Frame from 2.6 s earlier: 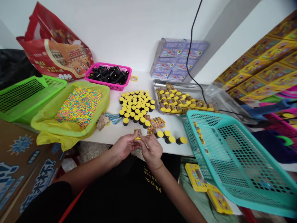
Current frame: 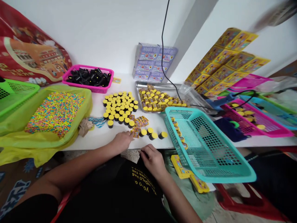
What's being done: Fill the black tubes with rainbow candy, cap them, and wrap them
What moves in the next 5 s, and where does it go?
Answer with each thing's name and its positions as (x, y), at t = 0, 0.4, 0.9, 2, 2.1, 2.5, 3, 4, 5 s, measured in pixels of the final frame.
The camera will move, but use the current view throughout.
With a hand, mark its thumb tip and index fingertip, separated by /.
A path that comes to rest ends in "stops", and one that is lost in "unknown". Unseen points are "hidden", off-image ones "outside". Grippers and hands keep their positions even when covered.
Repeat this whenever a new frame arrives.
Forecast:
black tube with yellow cap: (143, 133) (143, 133) (143, 133) (143, 133) (142, 133) (141, 134) (133, 141) (128, 144) (126, 140)
colorful printed wrapper sleeve: (135, 133) (129, 138) (127, 143) (125, 143) (126, 144) (124, 144) (125, 145) (121, 150) (120, 147)
left hand: (138, 139)/(136, 136) (127, 142)/(128, 143) (127, 145)/(125, 149) (126, 144)/(119, 147) (126, 145)/(119, 147) (124, 145)/(118, 147) (125, 145)/(120, 147) (125, 149)/(125, 145) (123, 141)/(124, 140)
right hand: (141, 150)/(141, 152) (134, 141)/(133, 142) (126, 145)/(128, 150) (141, 134)/(143, 132) (141, 134)/(142, 133) (138, 134)/(139, 132) (135, 142)/(137, 136) (127, 143)/(130, 138) (125, 143)/(126, 136)

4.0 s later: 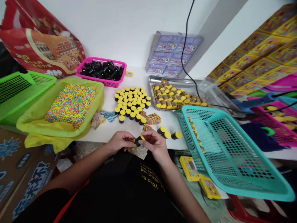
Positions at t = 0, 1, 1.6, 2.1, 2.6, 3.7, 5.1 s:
black tube with yellow cap: (139, 141) (137, 137) (137, 135) (139, 137) (136, 135) stops
colorful printed wrapper sleeve: (132, 146) (131, 144) (132, 141) (135, 138) (134, 133) stops
left hand: (137, 146)/(136, 142) (136, 138)/(135, 136) (135, 134)/(134, 135) (136, 130)/(135, 134) (136, 129)/(136, 131) (135, 130)/(139, 133) (138, 133)/(136, 137)
right hand: (139, 141)/(143, 136) (137, 140)/(138, 133) (136, 140)/(134, 129) (139, 140)/(140, 132) (136, 139)/(138, 131) (140, 139)/(138, 134) (141, 141)/(138, 139)

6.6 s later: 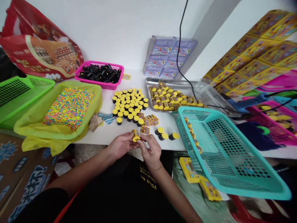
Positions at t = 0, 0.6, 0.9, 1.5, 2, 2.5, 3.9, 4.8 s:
black tube with yellow cap: (136, 136) (172, 141) (212, 158) (208, 158) (203, 158) stops
colorful printed wrapper sleeve: (135, 134) (171, 140) (211, 157) (207, 158) (203, 158) stops
black tube with yellow cap: (140, 123) (140, 123) (140, 123) (140, 123) (140, 123) (140, 123) (140, 123) (138, 129)
colorful printed wrapper sleeve: (145, 130) (145, 130) (145, 130) (145, 130) (145, 130) (145, 130) (137, 134) (131, 133)
left hand: (135, 134)/(137, 134) (141, 139)/(141, 139) (138, 137)/(137, 138) (123, 129)/(116, 134) (103, 123)/(106, 122) (124, 125)/(119, 120) (135, 138)/(135, 128) (129, 135)/(124, 137)
right hand: (141, 141)/(139, 136) (176, 146)/(177, 140) (221, 161)/(218, 156) (177, 158)/(177, 157) (143, 150)/(143, 154) (147, 142)/(148, 145) (140, 132)/(141, 135) (139, 127)/(140, 124)

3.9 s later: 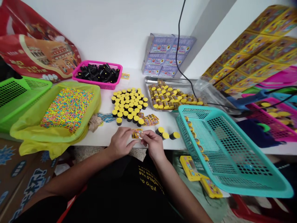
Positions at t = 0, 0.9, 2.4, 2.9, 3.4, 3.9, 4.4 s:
black tube with yellow cap: (140, 123) (138, 129) (133, 135) (134, 135) (132, 138) (134, 134) (132, 133)
colorful printed wrapper sleeve: (137, 134) (130, 133) (129, 142) (129, 143) (129, 140) (132, 133) (132, 131)
left hand: (135, 139)/(135, 129) (129, 136)/(124, 138) (133, 136)/(130, 138) (133, 136)/(130, 139) (131, 134)/(131, 136) (132, 127)/(131, 129) (131, 125)/(132, 127)
right hand: (140, 132)/(141, 135) (139, 127)/(140, 124) (132, 138)/(133, 133) (136, 136)/(136, 132) (128, 140)/(130, 134) (132, 138)/(135, 128) (135, 137)/(135, 129)

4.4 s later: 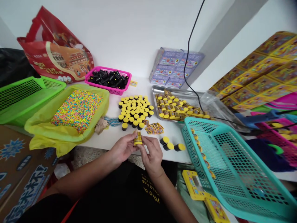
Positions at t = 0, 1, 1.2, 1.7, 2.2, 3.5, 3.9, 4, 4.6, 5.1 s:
black tube with yellow cap: (138, 140) (139, 140) (138, 139) (139, 140) (138, 141) (214, 135) (198, 131) stops
colorful printed wrapper sleeve: (138, 138) (139, 137) (138, 137) (139, 138) (137, 138) (213, 134) (197, 131) (198, 133) stops
left hand: (137, 132)/(138, 134) (138, 133)/(138, 135) (138, 132)/(138, 135) (138, 134)/(138, 137) (140, 138)/(140, 140) (149, 143)/(144, 142) (133, 134)/(132, 135) (133, 133)/(132, 137) (139, 137)/(141, 140) (142, 137)/(139, 138)
right hand: (141, 144)/(141, 136) (142, 145)/(141, 138) (142, 145)/(141, 138) (142, 145)/(141, 140) (142, 146)/(140, 141) (212, 137)/(211, 134) (202, 133)/(201, 129) (202, 132)/(203, 129) (150, 140)/(149, 140) (145, 137)/(146, 141)

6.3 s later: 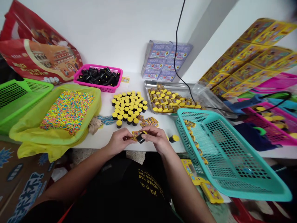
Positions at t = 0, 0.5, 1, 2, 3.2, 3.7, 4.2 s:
black tube with yellow cap: (142, 137) (140, 138) (138, 137) (134, 138) (132, 140) (138, 137) (135, 137)
colorful printed wrapper sleeve: (136, 136) (135, 137) (134, 142) (130, 143) (127, 144) (133, 138) (131, 138)
left hand: (137, 140)/(133, 140) (137, 144)/(131, 143) (136, 139)/(135, 140) (132, 136)/(131, 141) (130, 134)/(129, 138) (131, 132)/(130, 137) (131, 135)/(129, 136)
right hand: (141, 135)/(140, 133) (138, 134)/(138, 134) (135, 134)/(137, 134) (132, 138)/(133, 134) (135, 142)/(136, 134) (137, 140)/(140, 134) (134, 141)/(136, 133)

